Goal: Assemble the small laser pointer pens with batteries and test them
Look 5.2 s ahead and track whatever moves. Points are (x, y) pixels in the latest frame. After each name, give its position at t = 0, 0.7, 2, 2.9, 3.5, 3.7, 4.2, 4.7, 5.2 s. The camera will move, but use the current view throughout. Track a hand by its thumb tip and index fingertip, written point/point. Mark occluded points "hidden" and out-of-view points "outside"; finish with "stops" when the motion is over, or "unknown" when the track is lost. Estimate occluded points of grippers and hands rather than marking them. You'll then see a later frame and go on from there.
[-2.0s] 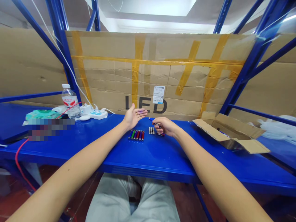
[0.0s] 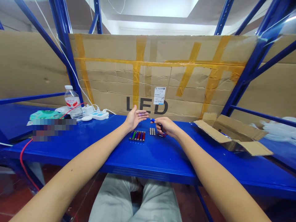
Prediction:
left hand: (135, 105)/(146, 110) (136, 105)/(147, 110) (137, 104)/(147, 111) (137, 104)/(147, 111) (148, 111)/(150, 115) (152, 121)/(152, 119) (147, 124)/(147, 123) (147, 127)/(149, 125) (148, 128)/(149, 125)
right hand: (154, 121)/(152, 123) (153, 123)/(151, 124) (154, 122)/(153, 123) (154, 123)/(153, 125) (152, 123)/(153, 126) (152, 123)/(152, 124) (156, 124)/(152, 124) (158, 127)/(154, 127) (159, 127)/(154, 126)

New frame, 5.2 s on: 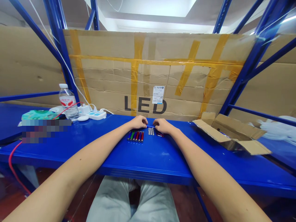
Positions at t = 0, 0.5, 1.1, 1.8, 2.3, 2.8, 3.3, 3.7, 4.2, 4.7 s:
red laser pointer pen: (142, 136) (142, 136) (146, 141) (159, 130) (159, 130) (157, 128) (159, 124) (154, 121) stops
left hand: (146, 128)/(148, 125) (143, 131)/(143, 133) (146, 128)/(146, 129) (149, 131)/(149, 133) (148, 134)/(149, 135) (147, 133)/(148, 134) (147, 128)/(148, 128) (151, 120)/(152, 120) (150, 122)/(153, 121) (146, 133)/(149, 136)
right hand: (157, 127)/(153, 125) (149, 131)/(142, 135) (145, 135)/(147, 139) (159, 129)/(161, 128) (158, 127)/(160, 126) (155, 126)/(155, 121) (157, 120)/(153, 118) (154, 125)/(150, 114) (155, 123)/(151, 118) (157, 124)/(153, 120)

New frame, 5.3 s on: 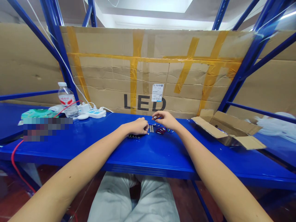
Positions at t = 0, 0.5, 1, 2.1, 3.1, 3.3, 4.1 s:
left hand: (146, 132)/(146, 133) (151, 117)/(154, 117) (148, 120)/(152, 120) (152, 117)/(153, 117) (141, 127)/(141, 127) (140, 119)/(141, 119) (149, 115)/(150, 116)
right hand: (157, 121)/(153, 118) (154, 123)/(150, 117) (157, 120)/(153, 116) (154, 123)/(151, 120) (153, 122)/(153, 119) (153, 122)/(152, 119) (151, 122)/(149, 119)

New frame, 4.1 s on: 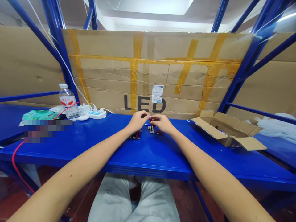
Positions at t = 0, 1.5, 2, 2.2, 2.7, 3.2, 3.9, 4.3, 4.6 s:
left hand: (149, 116)/(150, 117) (149, 119)/(149, 121) (150, 121)/(149, 122) (149, 120)/(148, 121) (150, 121)/(149, 122) (150, 122)/(151, 123) (151, 120)/(152, 121) (154, 130)/(158, 116) (154, 129)/(155, 116)
right hand: (151, 123)/(149, 121) (152, 120)/(150, 120) (152, 121)/(150, 123) (151, 121)/(150, 123) (153, 122)/(152, 121) (152, 123)/(152, 126) (152, 122)/(154, 126) (151, 118)/(154, 120) (152, 116)/(153, 120)

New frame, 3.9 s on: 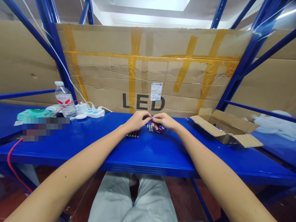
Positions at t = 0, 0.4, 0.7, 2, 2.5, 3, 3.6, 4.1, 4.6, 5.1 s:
red laser pointer pen: (151, 120) (151, 121) (151, 120) (149, 112) (150, 113) (150, 120) (150, 122) (148, 114) (151, 116) (155, 115)
left hand: (150, 118)/(152, 119) (153, 128)/(157, 115) (153, 128)/(154, 114) (152, 120)/(151, 104) (152, 119)/(153, 105) (150, 128)/(154, 114) (147, 128)/(157, 116) (148, 117)/(153, 114) (152, 117)/(151, 117) (142, 104)/(146, 110)
right hand: (151, 120)/(153, 124) (150, 117)/(153, 118) (151, 114)/(152, 118) (153, 118)/(157, 119) (155, 118)/(158, 118) (157, 118)/(158, 119) (158, 118)/(158, 120) (159, 112)/(160, 114) (152, 117)/(151, 121) (153, 113)/(156, 116)

